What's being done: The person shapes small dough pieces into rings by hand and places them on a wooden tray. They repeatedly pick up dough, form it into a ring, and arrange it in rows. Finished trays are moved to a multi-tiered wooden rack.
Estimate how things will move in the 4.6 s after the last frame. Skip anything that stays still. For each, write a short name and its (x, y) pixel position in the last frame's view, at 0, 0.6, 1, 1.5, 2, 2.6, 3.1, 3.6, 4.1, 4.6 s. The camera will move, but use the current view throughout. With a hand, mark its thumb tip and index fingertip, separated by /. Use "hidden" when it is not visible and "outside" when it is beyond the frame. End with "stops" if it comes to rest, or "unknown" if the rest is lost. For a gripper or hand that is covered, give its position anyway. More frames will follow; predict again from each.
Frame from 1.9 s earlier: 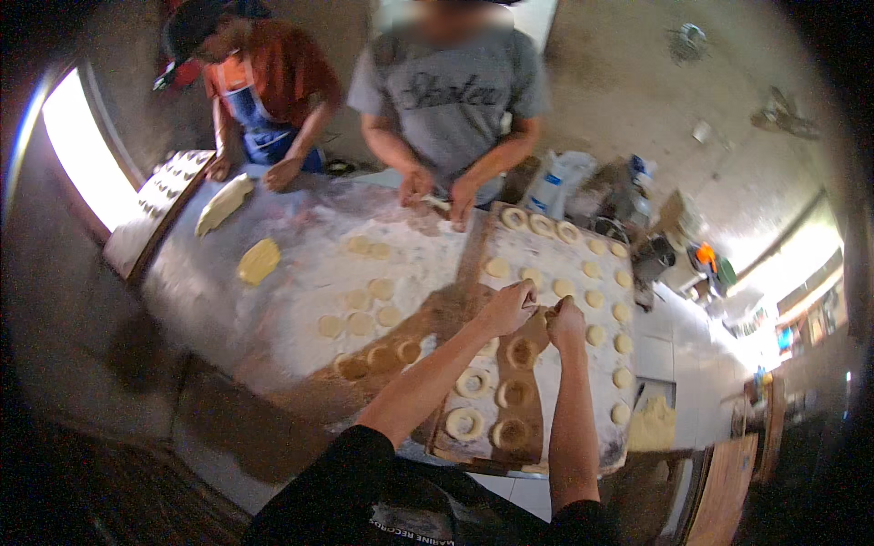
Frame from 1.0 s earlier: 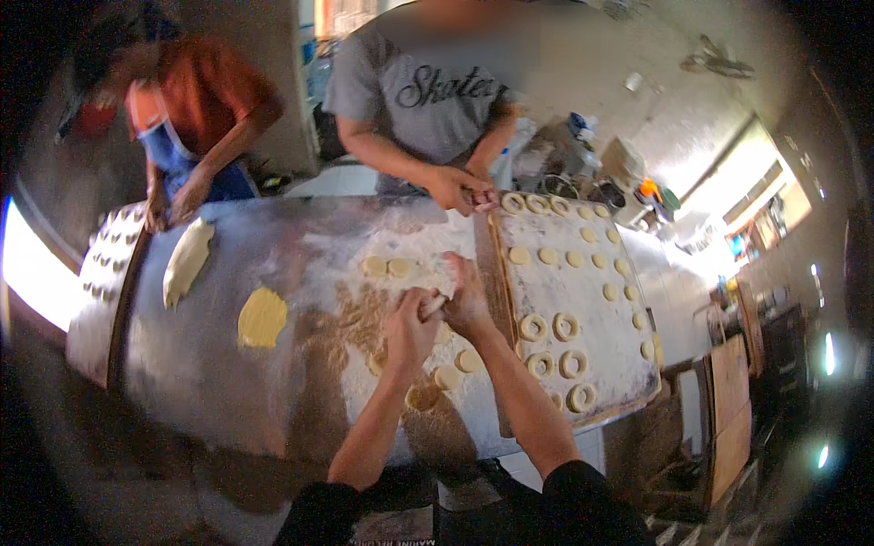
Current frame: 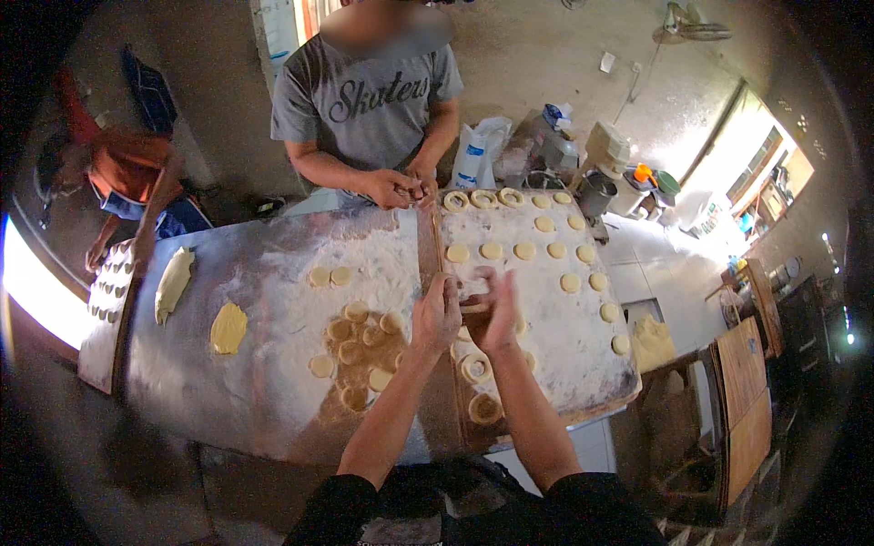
dough piece shaped into a ring: (472, 299) (464, 269) (464, 289) stops
dough piece shaped into a ring: (389, 324) (389, 324) (389, 324) (384, 323) (350, 316) (444, 298) (527, 279) (501, 279) (502, 288) (502, 288)
dough piece shaped into a ring: (609, 313) (609, 313) (609, 313) (609, 313) (609, 313) (609, 313) (609, 313) (609, 313) (608, 314) (416, 286)
left hand: (453, 287)/(452, 285) (456, 262)/(437, 247) (446, 301)/(430, 266) (377, 329)/(371, 317) (351, 320)/(341, 289) (433, 294)/(438, 288) (506, 269)/(502, 259) (487, 281)/(469, 251) (573, 284)/(562, 272) (402, 327)/(397, 316)
right hand: (477, 276)/(467, 268) (465, 257)/(486, 242) (461, 290)/(473, 258) (392, 323)/(395, 311) (361, 320)/(362, 295) (456, 289)/(445, 269) (541, 256)/(518, 246) (494, 286)/(516, 253) (607, 313)/(615, 312) (418, 290)/(419, 279)

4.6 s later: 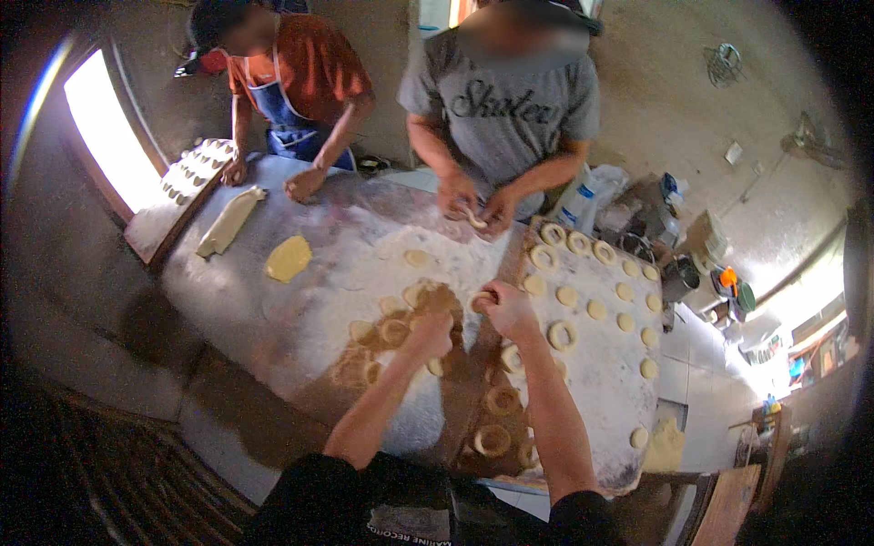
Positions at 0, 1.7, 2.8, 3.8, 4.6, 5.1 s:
dough piece shaped into a ring: (483, 300) (554, 422) (571, 459) stops
dough piece shaped into a ring: (638, 437) (638, 437) (634, 435) (430, 314) (396, 330) (552, 432)
left hand: (452, 330)/(452, 318) (541, 408)/(548, 404) (563, 444)/(578, 408) (421, 326)/(422, 316) (400, 332)/(403, 312) (546, 418)/(546, 414)
right hand: (483, 304)/(488, 294) (574, 427)/(565, 401) (629, 436)/(648, 432) (441, 320)/(447, 307) (420, 326)/(426, 305) (562, 417)/(563, 402)

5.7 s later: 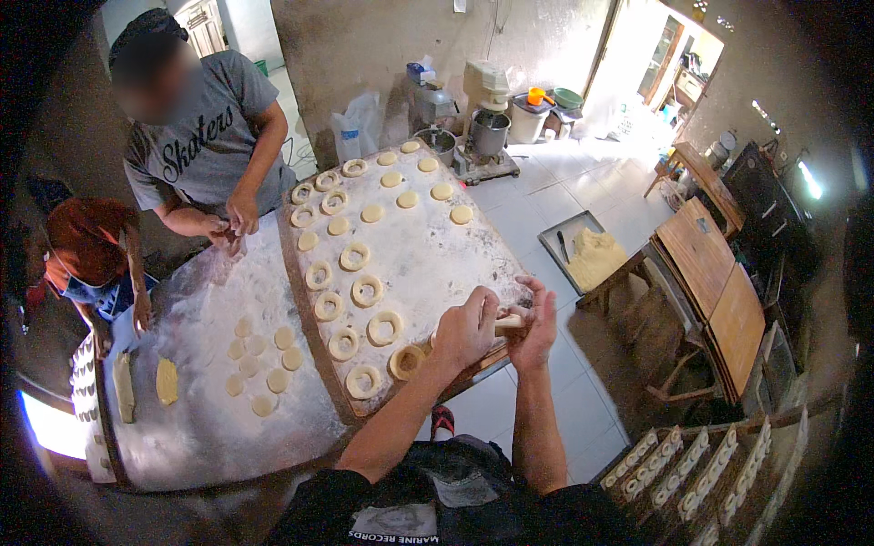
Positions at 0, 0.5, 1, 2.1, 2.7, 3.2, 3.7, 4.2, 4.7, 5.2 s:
dough piece shaped into a ring: (277, 381) (277, 381) (277, 381) (242, 358) (389, 319) (515, 310) (549, 296) (529, 302) stops
dough piece shaped into a ring: (264, 404) (264, 404) (264, 404) (264, 404) (264, 404) (264, 404) (264, 404) (264, 404) (285, 370) (249, 401)
left hand: (493, 302)/(491, 302) (487, 316)/(479, 282) (350, 347)/(336, 323) (252, 375)/(245, 348) (387, 318)/(386, 304) (498, 285)/(500, 278) (549, 261)/(539, 256) (528, 308)/(519, 280) (295, 384)/(289, 377) (250, 410)/(242, 401)
right hand: (533, 291)/(504, 279) (500, 314)/(523, 278) (363, 347)/(359, 334) (238, 359)/(251, 326) (405, 309)/(394, 284) (499, 288)/(497, 266) (558, 263)/(554, 258) (533, 308)/(562, 282) (295, 372)/(289, 362) (243, 392)/(239, 372)

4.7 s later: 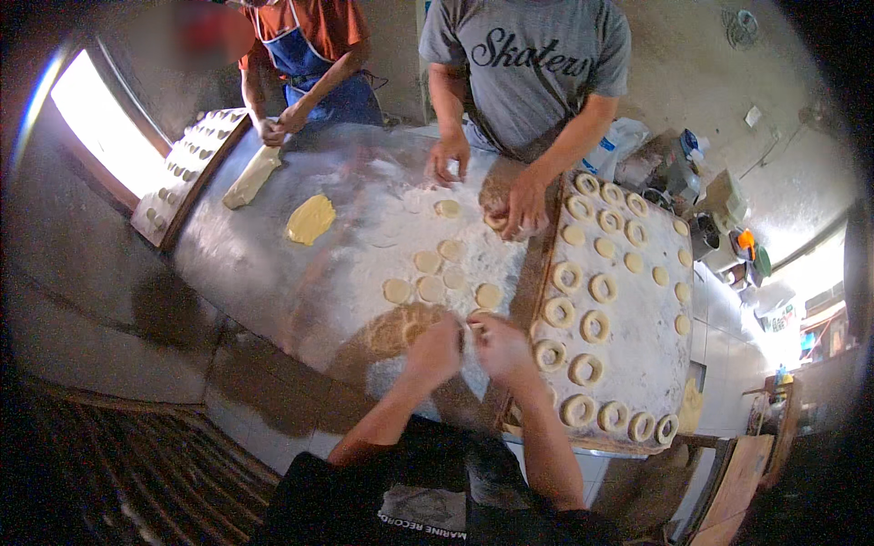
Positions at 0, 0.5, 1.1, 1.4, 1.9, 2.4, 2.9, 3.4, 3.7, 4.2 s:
dough piece shaped into a ring: (468, 325) (414, 328) (467, 313) (565, 358) (648, 392) (626, 379) (621, 376) stops
small flat dough piece: (484, 320) (484, 320) (484, 320) (484, 320) (484, 320) (484, 320) (484, 320) (463, 317) (444, 315) (442, 322)
left hand: (464, 342)/(461, 330) (407, 335)/(405, 320) (464, 319)/(465, 306) (548, 342)/(551, 337) (634, 368)/(634, 361) (638, 342)/(632, 320) (601, 364)/(609, 330) (456, 332)/(449, 319) (446, 329)/(441, 315) (443, 324)/(442, 300)
right hand: (479, 336)/(479, 322) (414, 314)/(426, 293) (470, 325)/(481, 284) (590, 349)/(582, 322) (669, 372)/(655, 353) (639, 349)/(655, 337) (612, 365)/(639, 338) (474, 324)/(481, 313) (458, 314)/(479, 292) (472, 307)/(475, 286)

